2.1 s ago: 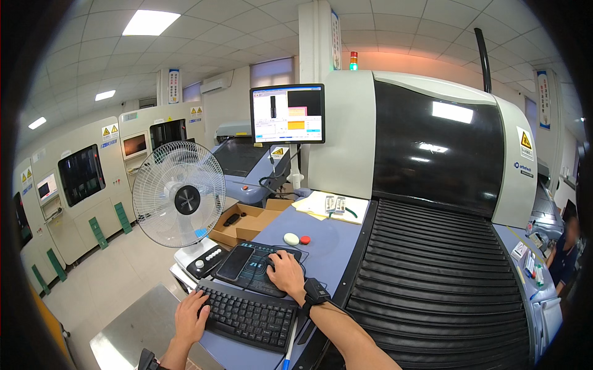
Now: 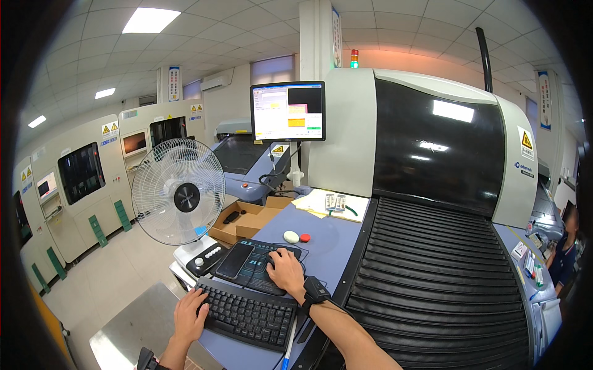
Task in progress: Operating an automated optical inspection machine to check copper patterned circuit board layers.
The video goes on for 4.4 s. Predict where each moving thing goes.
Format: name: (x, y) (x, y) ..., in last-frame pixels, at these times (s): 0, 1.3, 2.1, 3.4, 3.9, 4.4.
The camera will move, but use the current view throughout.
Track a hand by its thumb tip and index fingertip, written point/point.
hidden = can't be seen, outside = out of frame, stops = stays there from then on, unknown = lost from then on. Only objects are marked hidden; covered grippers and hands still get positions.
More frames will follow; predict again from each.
white pen with blue cap: (291, 343) (291, 343) (291, 343) (321, 362) (455, 331) (488, 334)
right hand: (270, 265)/(272, 256) (270, 268)/(273, 258) (270, 266)/(273, 256) (326, 363)/(320, 354) (452, 343)/(455, 331) (488, 335)/(493, 322)

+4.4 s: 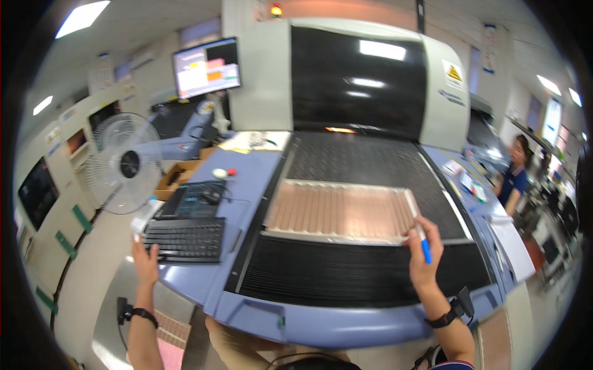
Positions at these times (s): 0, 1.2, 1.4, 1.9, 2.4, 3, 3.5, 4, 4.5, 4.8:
white pen with blue cap: (421, 235) (356, 253) (342, 252) (360, 277) (367, 268) (368, 273) (369, 275) (372, 270) stops
left hand: (155, 246)/(139, 234) (316, 253)/(320, 243) (327, 264)/(337, 254) (342, 268)/(349, 256) (340, 265)/(346, 248) (348, 263)/(349, 251) (343, 272)/(346, 255) (347, 268)/(346, 259) (347, 269)/(348, 263) (349, 269)/(349, 264)
right hand: (416, 232)/(418, 220) (357, 230)/(359, 231) (344, 245)/(342, 235) (343, 265)/(342, 253) (343, 259)/(341, 249) (352, 254)/(349, 252) (346, 261)/(346, 257) (348, 263)/(349, 255) stops

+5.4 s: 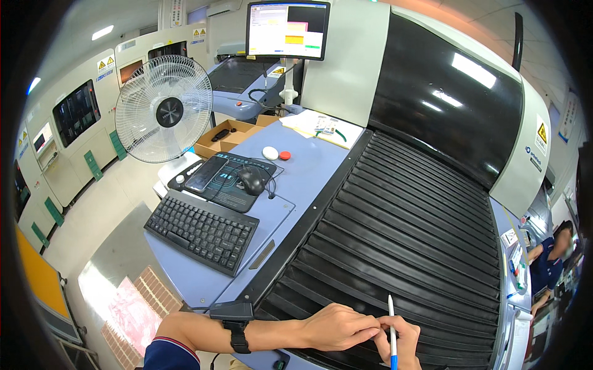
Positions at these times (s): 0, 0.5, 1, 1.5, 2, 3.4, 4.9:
white pen with blue cap: (392, 336) (393, 336) (392, 337) (394, 336) (438, 315) (477, 278) (396, 322)
copper patterned circuit sheet: hidden hidden hidden (418, 156) (418, 156) (457, 221) (404, 260)
left hand: (373, 333)/(376, 326) (371, 334)/(374, 328) (372, 335)/(374, 330) (371, 336)/(372, 330) (363, 294)/(366, 263) (367, 279)/(367, 243) (326, 270)/(315, 254)
right hand: (375, 328)/(380, 322) (375, 327)/(379, 322) (375, 328)/(379, 323) (375, 328)/(379, 322) (445, 294)/(438, 282) (463, 262)/(460, 258) (385, 315)/(402, 301)

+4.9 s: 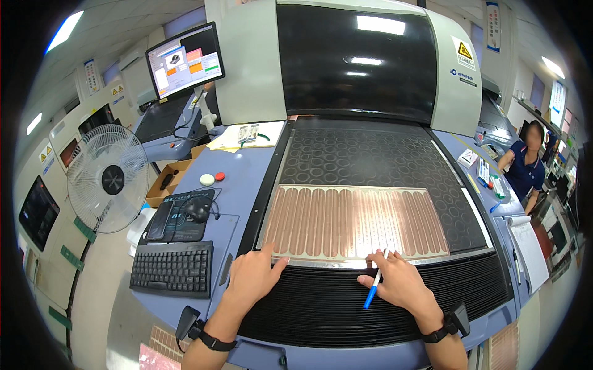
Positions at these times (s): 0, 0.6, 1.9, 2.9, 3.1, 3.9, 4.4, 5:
white pen with blue cap: (375, 282) (371, 279) (392, 287) (390, 303) (380, 309) (382, 308) (397, 301) (395, 273)
copper patterned circuit sheet: (355, 223) (352, 219) (347, 132) stops
left hand: (285, 260)/(272, 251) (211, 298)/(198, 277) (360, 293)/(359, 282) (360, 309)/(361, 302) (354, 310)/(354, 302) (354, 312)/(357, 303) (362, 304)/(359, 299) (370, 297)/(364, 293)
right hand: (359, 280)/(373, 260) (363, 273)/(375, 263) (373, 286)/(370, 273) (373, 302)/(369, 295) (361, 306)/(358, 298) (363, 306)/(359, 298) (378, 293)/(378, 294) (379, 292)/(380, 285)

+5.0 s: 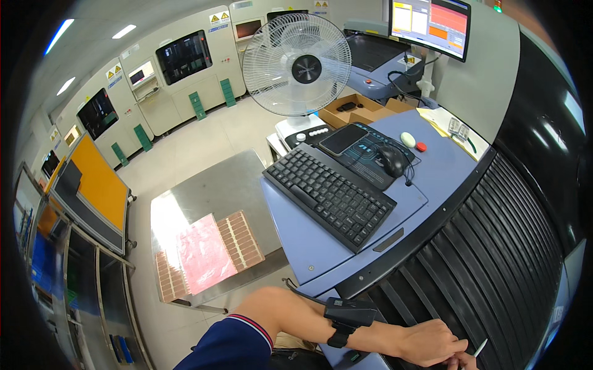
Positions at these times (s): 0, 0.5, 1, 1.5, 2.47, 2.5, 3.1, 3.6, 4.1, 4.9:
white pen with blue cap: (475, 353) (477, 351) (461, 364) (471, 363) outside hidden (499, 352) outside (489, 362) outside
copper patterned circuit sheet: (529, 203) (529, 203) (529, 203) (529, 203) (529, 203) (529, 203) (529, 203) (529, 203) (481, 277) (385, 262)
left hand: (450, 357)/(449, 350) (453, 361)/(449, 354) (244, 285)/(240, 269) (210, 279)/(216, 260) (210, 206)/(207, 193) (217, 196)/(216, 182) (436, 298)/(440, 295) (443, 279)/(452, 241) (452, 258)/(454, 227) (339, 326)/(346, 298)
right hand: (453, 357)/(457, 352) (453, 357)/(457, 352) (452, 354)/(454, 348) (460, 353)/(463, 346) (509, 369)/(514, 364) unknown

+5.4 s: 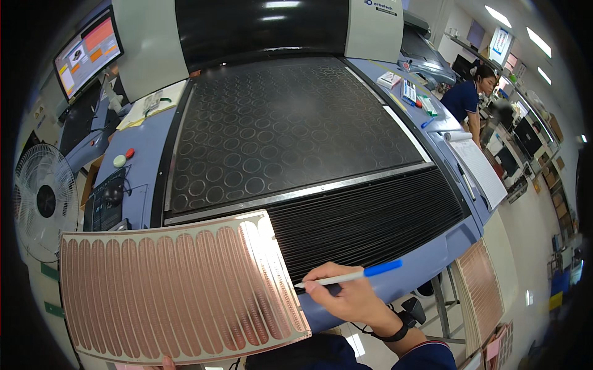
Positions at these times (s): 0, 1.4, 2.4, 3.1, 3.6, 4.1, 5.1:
white pen with blue cap: (348, 277) (358, 266) (340, 264) (374, 267) (490, 287) (492, 318) (494, 206)
copper patterned circuit sheet: (181, 291) outside outside outside hidden hidden (109, 341)
copper patterned circuit sheet: (480, 287) (480, 287) (480, 287) (480, 287) (480, 287) (520, 279) (412, 27)
left hand: (164, 353)/(155, 354) outside outside outside unknown
right hand: (309, 286)/(307, 277) (346, 268)/(345, 261) (348, 265)/(347, 258) (365, 266)/(364, 260) (485, 281)/(496, 278) (490, 307)/(492, 305) (484, 158)/(485, 147)

